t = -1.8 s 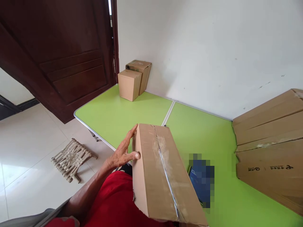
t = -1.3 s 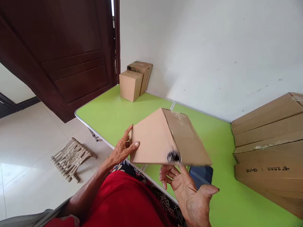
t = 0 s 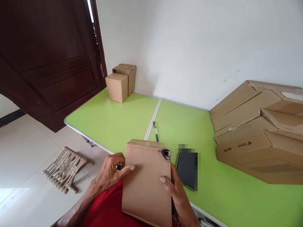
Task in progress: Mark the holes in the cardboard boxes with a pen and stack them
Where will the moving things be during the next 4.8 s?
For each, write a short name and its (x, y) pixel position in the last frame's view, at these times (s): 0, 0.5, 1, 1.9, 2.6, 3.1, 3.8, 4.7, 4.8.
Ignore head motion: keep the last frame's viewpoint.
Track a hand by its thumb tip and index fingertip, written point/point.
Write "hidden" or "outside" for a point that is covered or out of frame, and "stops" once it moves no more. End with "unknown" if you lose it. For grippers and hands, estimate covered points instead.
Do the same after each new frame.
plain taped cardboard box: (147, 183) (145, 187) (146, 189) (143, 188) (140, 182) (140, 183) (140, 185) (139, 184) (140, 181)
black and clear pen: (156, 131) (156, 131) (156, 131) (156, 131) (156, 131) (200, 150) (185, 157) (166, 133) (161, 135)
left hand: (135, 165)/(123, 173) (157, 157)/(152, 150) (156, 158)/(153, 155) (152, 156)/(148, 154) (145, 155)/(146, 145) (141, 148)/(146, 146) stops
right hand: (162, 173)/(161, 156) (167, 174)/(164, 160) (169, 161)/(168, 163) (174, 160)/(167, 162) (154, 139)/(158, 142) (174, 144)/(173, 147) (160, 153)/(159, 155) (162, 143)/(163, 148) (159, 143)/(162, 148)

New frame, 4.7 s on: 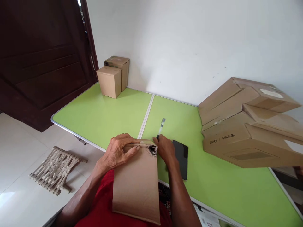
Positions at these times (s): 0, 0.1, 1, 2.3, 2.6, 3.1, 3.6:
black and clear pen: (161, 129) (156, 130) (159, 135) stops
right hand: (156, 138)/(157, 142) (153, 138)/(155, 143) (171, 154)/(188, 162) (229, 191)/(204, 176) (195, 171)/(167, 161) (192, 172)/(161, 163) (227, 171)/(193, 159)

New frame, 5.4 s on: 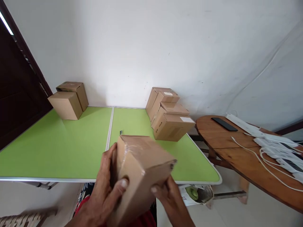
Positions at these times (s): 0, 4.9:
plain taped cardboard box: (140, 173) (167, 139)
plain tan cardboard box: (66, 105) (103, 166)
left hand: (122, 179)/(113, 147) (99, 199)/(106, 174)

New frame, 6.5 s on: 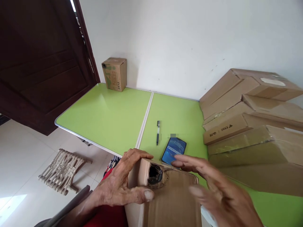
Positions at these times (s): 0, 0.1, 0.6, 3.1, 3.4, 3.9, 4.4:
plain tan cardboard box: (166, 197) (161, 200) (157, 197) (161, 204) (160, 201) (157, 197) (158, 201)
black and clear pen: (158, 132) (158, 132) (158, 132) hidden (171, 128) (158, 131) (159, 134)
black smartphone: (173, 151) (173, 151) (173, 151) (173, 151) (173, 151) (173, 151) (167, 154)
left hand: (157, 201)/(154, 159) (159, 206)/(156, 163) (141, 180)/(154, 170) outside/(152, 165) outside/(151, 165) outside/(149, 163) outside/(150, 164)

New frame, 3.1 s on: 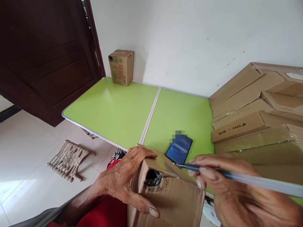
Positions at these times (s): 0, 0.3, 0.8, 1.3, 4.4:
plain tan cardboard box: (166, 194) (165, 191) (162, 188) (163, 191) (159, 201)
black and clear pen: hidden (179, 123) (164, 127) stops
black smartphone: (178, 150) (178, 150) (178, 150) (178, 148) (277, 202)
left hand: outside/(158, 158) (154, 224)/(156, 157) (151, 221)/(154, 156) (150, 218)/(156, 157) (150, 205)/(153, 155)

